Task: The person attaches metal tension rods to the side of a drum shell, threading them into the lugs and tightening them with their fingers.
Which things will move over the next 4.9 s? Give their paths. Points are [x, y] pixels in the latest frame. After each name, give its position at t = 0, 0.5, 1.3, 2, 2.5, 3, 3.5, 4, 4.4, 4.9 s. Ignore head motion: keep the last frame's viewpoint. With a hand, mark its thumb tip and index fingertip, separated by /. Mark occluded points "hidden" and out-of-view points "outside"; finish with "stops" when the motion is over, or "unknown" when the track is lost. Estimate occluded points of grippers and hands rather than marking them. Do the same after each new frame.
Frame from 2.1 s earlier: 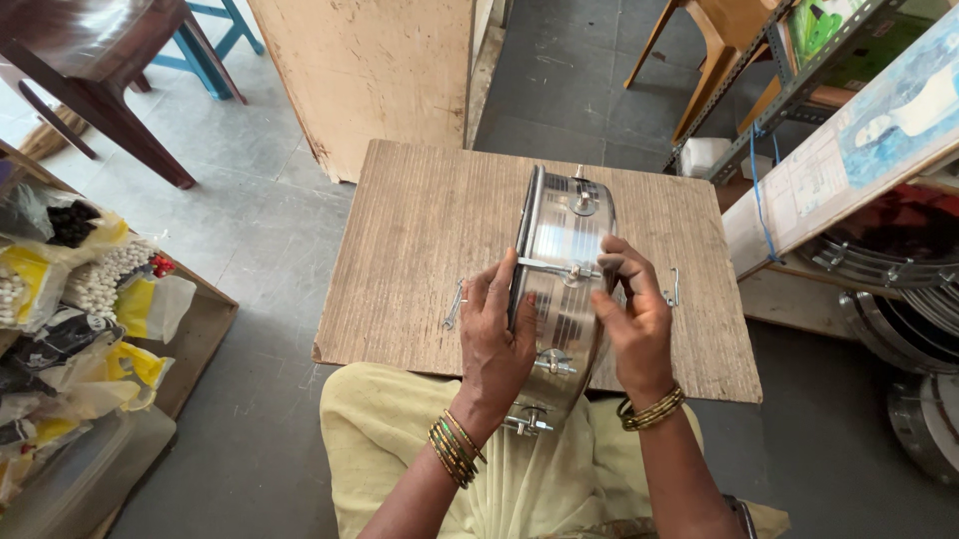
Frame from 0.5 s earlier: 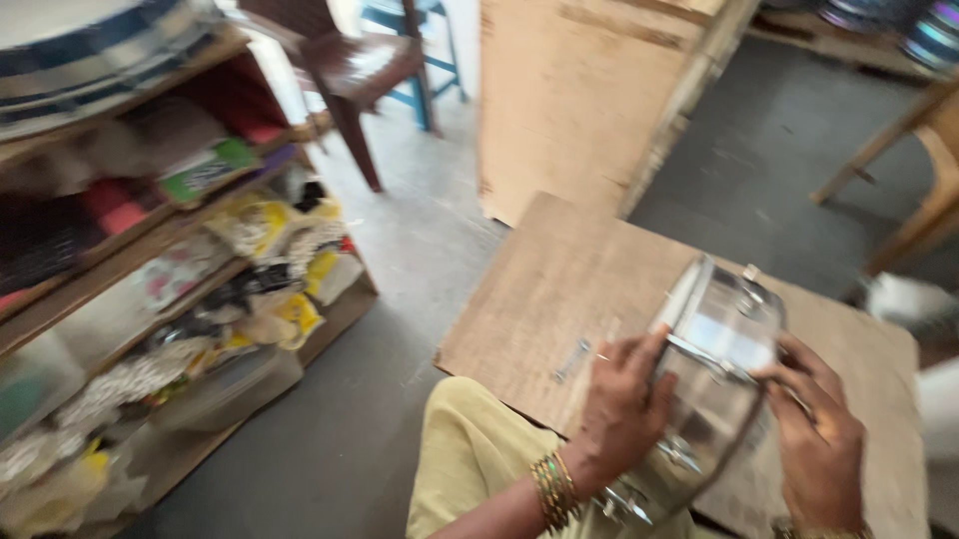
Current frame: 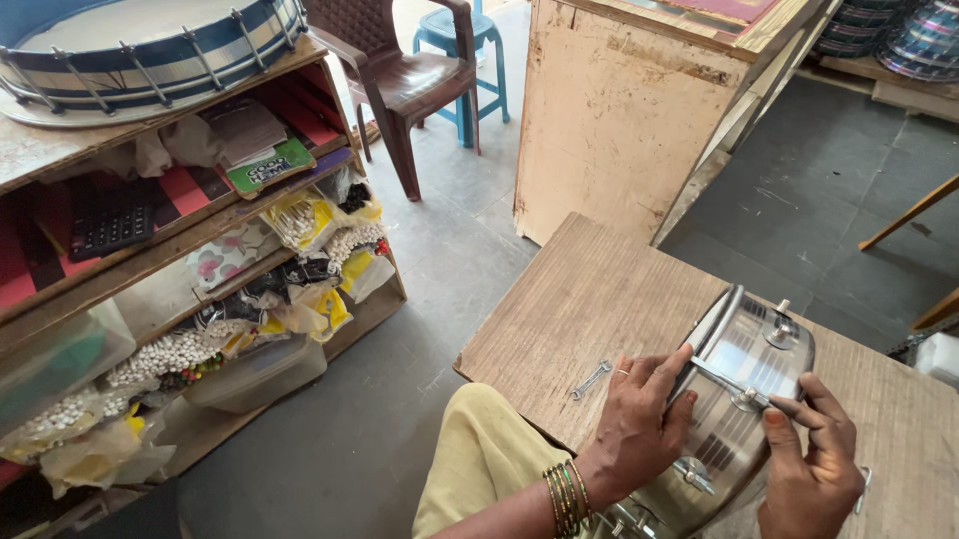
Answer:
left hand: [687, 396]/[684, 343] [693, 386]/[692, 335] [685, 379]/[687, 330] [690, 375]/[693, 327] [691, 377]/[693, 328] [699, 385]/[702, 333] stops
right hand: [768, 411]/[774, 404] [763, 408]/[772, 393] [761, 449]/[763, 426] [716, 486]/[708, 468] [737, 476]/[737, 457] [762, 397]/[781, 387] [756, 396]/[777, 387] [765, 390]/[775, 386] [764, 393]/[773, 392] [747, 396]/[783, 381]

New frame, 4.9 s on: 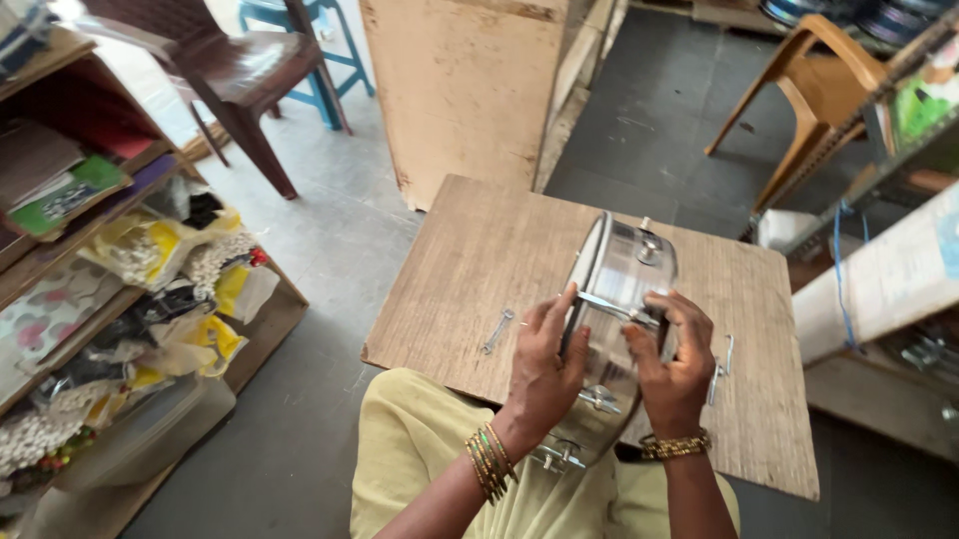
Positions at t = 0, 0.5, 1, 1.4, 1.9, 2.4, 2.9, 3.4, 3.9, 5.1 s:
steel drum shell: [611, 332] [615, 327] [606, 328] [586, 333] [579, 358] [579, 361] [576, 360] [570, 374] [596, 344] [596, 327]
hooked metal tension rod: [614, 307] [611, 304] [599, 300] [575, 318] [555, 398] [560, 410] [543, 419] [518, 482] [564, 441] [565, 410]
left hand: [583, 330]/[571, 284] [579, 324]/[567, 279] [570, 323]/[559, 278] [544, 339]/[536, 296] [553, 305]/[531, 255] [559, 309]/[535, 257] [557, 311]/[544, 287] [542, 372]/[528, 320] [550, 349]/[535, 302] [555, 317]/[546, 280]
right hand: [625, 326]/[650, 304] [628, 321]/[650, 301] [618, 315]/[629, 306] [595, 331]/[604, 324] [597, 407]/[596, 399] [627, 420]/[625, 409] [601, 410]/[578, 404] [618, 399]/[594, 405] [636, 396]/[626, 395] [706, 401]/[721, 392]

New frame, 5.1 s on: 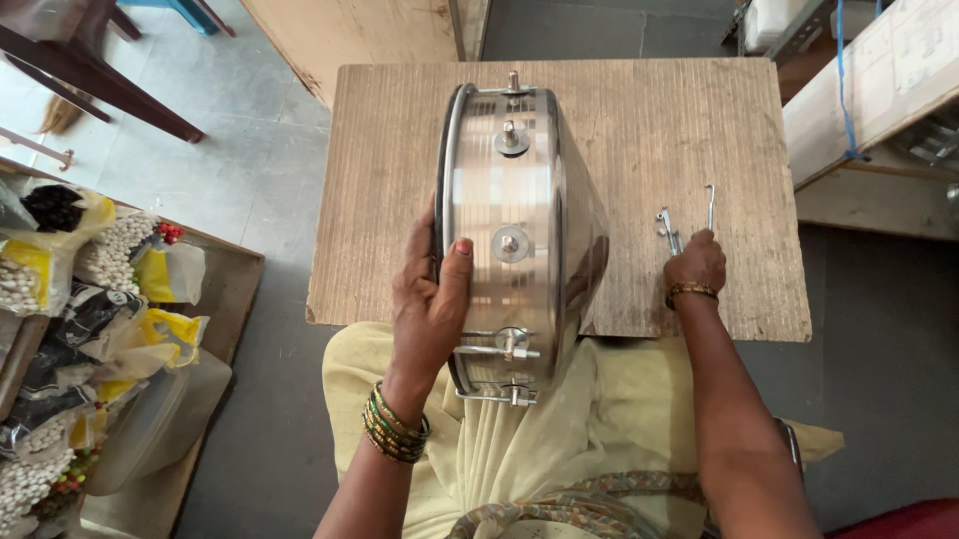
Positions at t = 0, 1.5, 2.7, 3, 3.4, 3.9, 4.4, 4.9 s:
steel drum shell: [517, 243] [503, 240] [459, 277] [464, 277] [463, 274] [498, 248] [524, 228] [528, 227]
hooked metal tension rod: [494, 352] [491, 330] [477, 343] [485, 340] [480, 348] [494, 340] [511, 328] [510, 321]
hooked metal tension rod: [676, 243] [660, 230] [174, 312] [231, 321] [238, 337] [165, 328] [431, 97] [360, 242]
left hand: [461, 244]/[443, 196] [447, 234]/[432, 187] [450, 255]/[418, 206] [458, 259]/[407, 205] [452, 261]/[407, 202] [459, 253]/[415, 201] [470, 251]/[436, 211] [470, 237]/[438, 198]
right hand: [684, 260]/[699, 247] [677, 208]/[690, 190] [446, 223]/[404, 185] [463, 229]/[441, 172] [493, 216]/[478, 162] [690, 247]/[693, 237] [661, 236]/[666, 229] [658, 209]/[662, 201]

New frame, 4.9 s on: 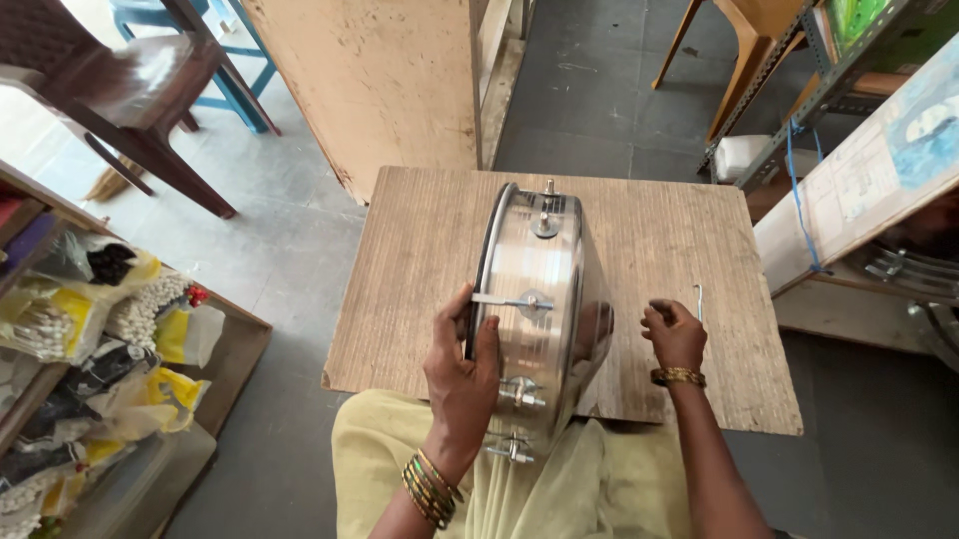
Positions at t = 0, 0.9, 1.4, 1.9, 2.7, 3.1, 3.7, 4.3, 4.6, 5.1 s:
steel drum shell: [539, 314] [519, 332] [517, 332] [521, 328] [522, 326] [524, 330] [527, 329] [523, 330] [530, 334] [545, 326]
hooked metal tension rod: [521, 397] [515, 401] [514, 403] [514, 402] [516, 400] [515, 402] [519, 402] [520, 405] [526, 407] [545, 407]
hooked metal tension rod: [512, 302] [517, 306] [518, 306] [519, 305] [515, 304] [516, 309] [524, 302] [523, 306] [529, 309] [542, 307]
left hand: [490, 320]/[465, 286] [485, 325]/[466, 289] [487, 328]/[467, 289] [487, 327]/[470, 288] [489, 326]/[471, 287] [486, 324]/[471, 284] [492, 328]/[474, 287] [492, 328]/[471, 284] [498, 331]/[479, 285] [519, 334]/[502, 286]
right hand: [647, 308]/[651, 301] [558, 316]/[564, 297] [556, 311]/[563, 298] [551, 315]/[564, 297] [564, 305]/[599, 255] [578, 282]/[623, 231] [560, 312]/[566, 303] [563, 317]/[567, 302] [578, 315]/[580, 299] [608, 341]/[585, 306]

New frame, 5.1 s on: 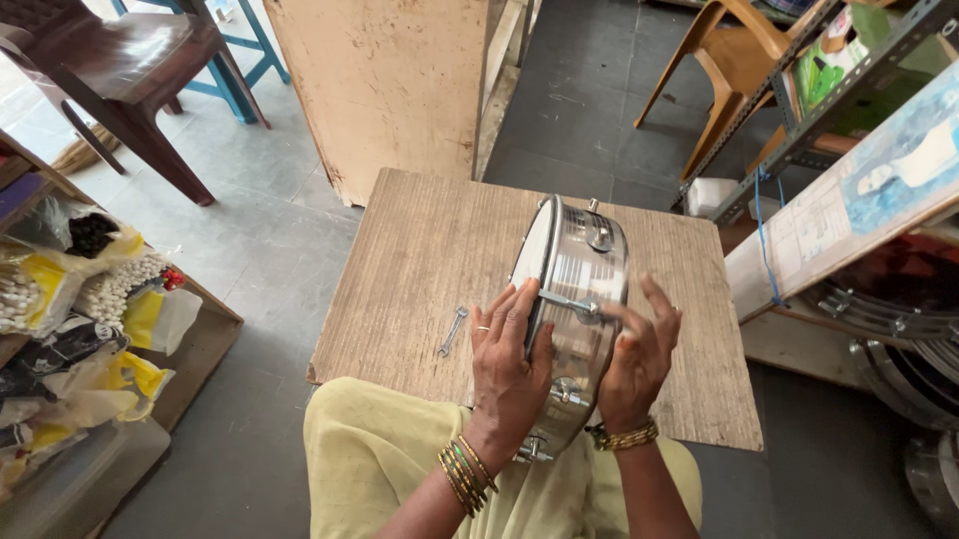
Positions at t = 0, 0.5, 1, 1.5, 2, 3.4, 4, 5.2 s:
right hand: [634, 336]/[606, 305] [648, 356]/[615, 307] [643, 354]/[610, 305] [637, 348]/[616, 304] [643, 347]/[618, 303] [607, 310]/[612, 304] [610, 311]/[615, 306] [599, 314]/[610, 298]

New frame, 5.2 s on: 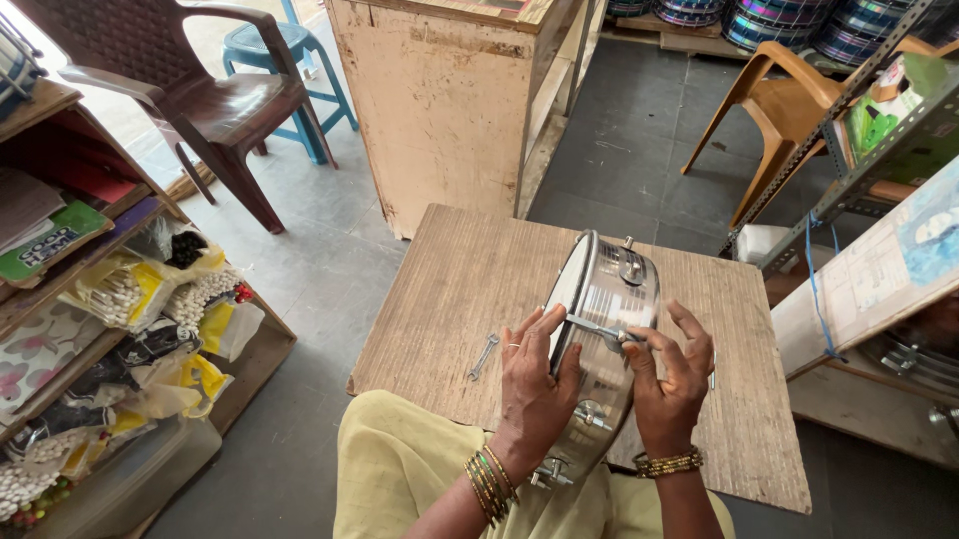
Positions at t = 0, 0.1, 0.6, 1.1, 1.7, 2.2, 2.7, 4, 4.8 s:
steel drum shell: [599, 353] [599, 353] [598, 355] [594, 353] [583, 373] [580, 385] [576, 384] [568, 383] [569, 384]
hooked metal tension rod: [593, 419] [593, 419] [592, 421] [588, 418] [544, 467] [543, 430] [542, 435] [551, 445] [549, 449]
hooked metal tension rod: [596, 328] [596, 328] [596, 330] [593, 328] [574, 390] hidden hidden hidden hidden
hooked metal tension rod: hidden hidden hidden hidden [681, 390] [681, 390] [676, 388] [605, 339] [587, 341]
left hand: [575, 349]/[561, 307] [576, 350]/[562, 309] [573, 350]/[562, 310] [570, 348]/[558, 309] [570, 317]/[542, 275] [537, 349]/[532, 320] [534, 355]/[524, 330] [541, 365]/[533, 323] [540, 368]/[532, 324]
right hand: [622, 346]/[634, 332] [622, 344]/[634, 330] [620, 347]/[631, 331] [616, 340]/[624, 331] [577, 394]/[586, 382] [721, 396]/[722, 387] [664, 410]/[674, 409] [618, 331]/[629, 306] [605, 343]/[601, 316]

